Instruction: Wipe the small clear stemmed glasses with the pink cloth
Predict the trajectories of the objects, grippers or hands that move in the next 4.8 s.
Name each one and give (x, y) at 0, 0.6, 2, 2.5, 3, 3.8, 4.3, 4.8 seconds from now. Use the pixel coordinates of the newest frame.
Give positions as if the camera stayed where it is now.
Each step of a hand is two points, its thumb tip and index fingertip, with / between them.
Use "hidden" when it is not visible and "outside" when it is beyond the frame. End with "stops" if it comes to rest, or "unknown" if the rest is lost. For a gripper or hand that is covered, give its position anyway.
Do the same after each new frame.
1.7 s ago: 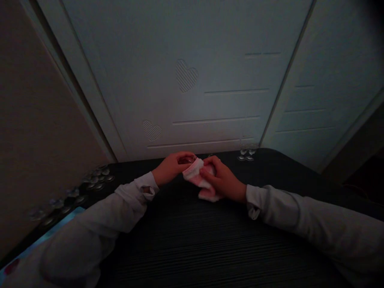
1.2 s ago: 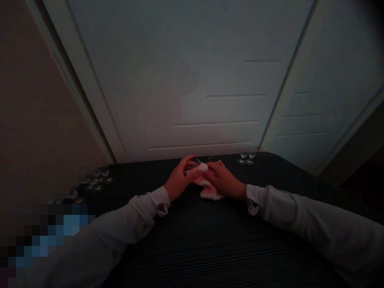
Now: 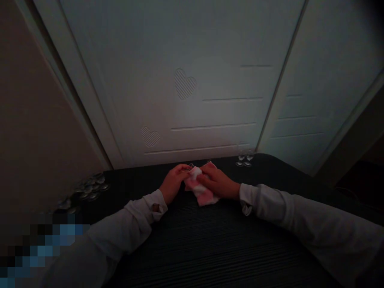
small clear stemmed glass: (191, 169) (189, 171) (193, 174) (193, 172) (191, 170) (192, 177) (191, 170) (196, 168)
left hand: (191, 174)/(192, 171) (193, 178)/(193, 167) (193, 173)/(192, 177) (190, 176)/(192, 170) (195, 176)/(193, 168) (198, 182)/(199, 174) (197, 179)/(192, 165) (198, 185)/(195, 162)
right hand: (199, 177)/(197, 180) (200, 176)/(195, 171) (200, 175)/(198, 180) (199, 175)/(200, 181) (204, 172)/(198, 167) (201, 175)/(195, 171) (205, 164)/(195, 167) (199, 173)/(195, 168)

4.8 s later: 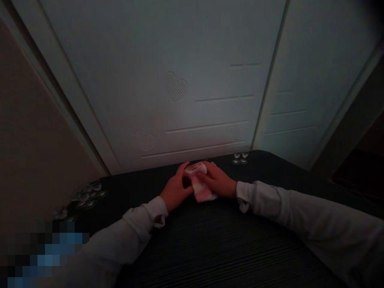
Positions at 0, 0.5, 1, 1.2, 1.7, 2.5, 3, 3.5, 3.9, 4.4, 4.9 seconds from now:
small clear stemmed glass: (193, 170) (194, 169) (196, 177) (202, 178) (199, 178) (193, 175) (196, 176) (202, 181) (197, 178) (190, 168) (192, 173)
left hand: (197, 187)/(192, 163) (191, 175)/(188, 168) (196, 182)/(195, 171) (200, 189)/(207, 179) (199, 185)/(202, 176) (186, 166)/(185, 182) (195, 180)/(193, 175) (205, 192)/(205, 183) (201, 183)/(198, 176) (189, 172)/(185, 170) (192, 182)/(194, 172)
right hand: (197, 175)/(192, 170) (202, 174)/(196, 166) (198, 183)/(197, 179) (198, 183)/(199, 181) (196, 185)/(199, 182) (199, 184)/(195, 178) (198, 184)/(197, 180) (198, 184)/(201, 183) (196, 182)/(200, 182) (201, 175)/(195, 167) (198, 177)/(193, 167)

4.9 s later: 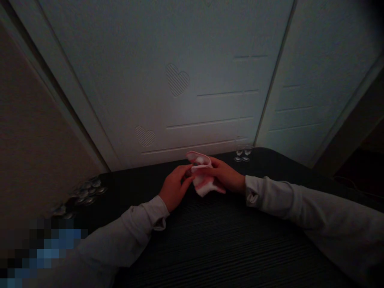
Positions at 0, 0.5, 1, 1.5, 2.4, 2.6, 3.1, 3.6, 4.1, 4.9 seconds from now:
small clear stemmed glass: (193, 169) (193, 171) (193, 173) (192, 169) (190, 172) (190, 173) (187, 173) (190, 170) (191, 168) (194, 171)
pink and white striped cloth: (203, 175) (204, 176) (204, 177) (204, 178) (206, 176) (207, 176) (206, 161) (200, 167) stops
right hand: (199, 172)/(194, 162) (202, 174)/(198, 169) (199, 172)/(197, 169) (200, 174)/(197, 167) (202, 160)/(205, 166) (202, 155)/(206, 164) (215, 140)/(212, 144) (203, 157)/(194, 161) (197, 171)/(193, 169) (198, 178)/(197, 178)

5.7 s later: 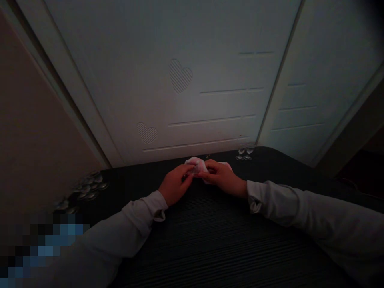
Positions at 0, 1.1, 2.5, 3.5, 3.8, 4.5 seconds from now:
right hand: (198, 175)/(201, 175) (198, 176)/(207, 174) (207, 164)/(203, 167) (200, 175)/(201, 161) (200, 177)/(201, 160) (201, 177)/(203, 159)

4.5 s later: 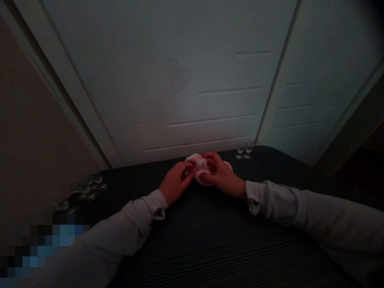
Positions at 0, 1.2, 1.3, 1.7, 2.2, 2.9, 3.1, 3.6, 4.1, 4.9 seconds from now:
right hand: (200, 176)/(202, 158) (201, 175)/(203, 167) (201, 175)/(203, 167) (201, 177)/(204, 170) (200, 175)/(202, 160) (200, 170)/(203, 161) (200, 170)/(202, 161) (207, 166)/(204, 161) (205, 165)/(206, 160) (202, 173)/(196, 167)

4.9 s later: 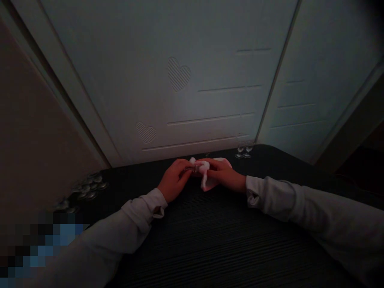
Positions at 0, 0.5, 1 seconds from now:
left hand: (190, 171)/(195, 168) (192, 173)/(196, 172) (194, 178)/(200, 177)
right hand: (201, 171)/(196, 165) (201, 172)/(197, 169) (202, 177)/(202, 183)

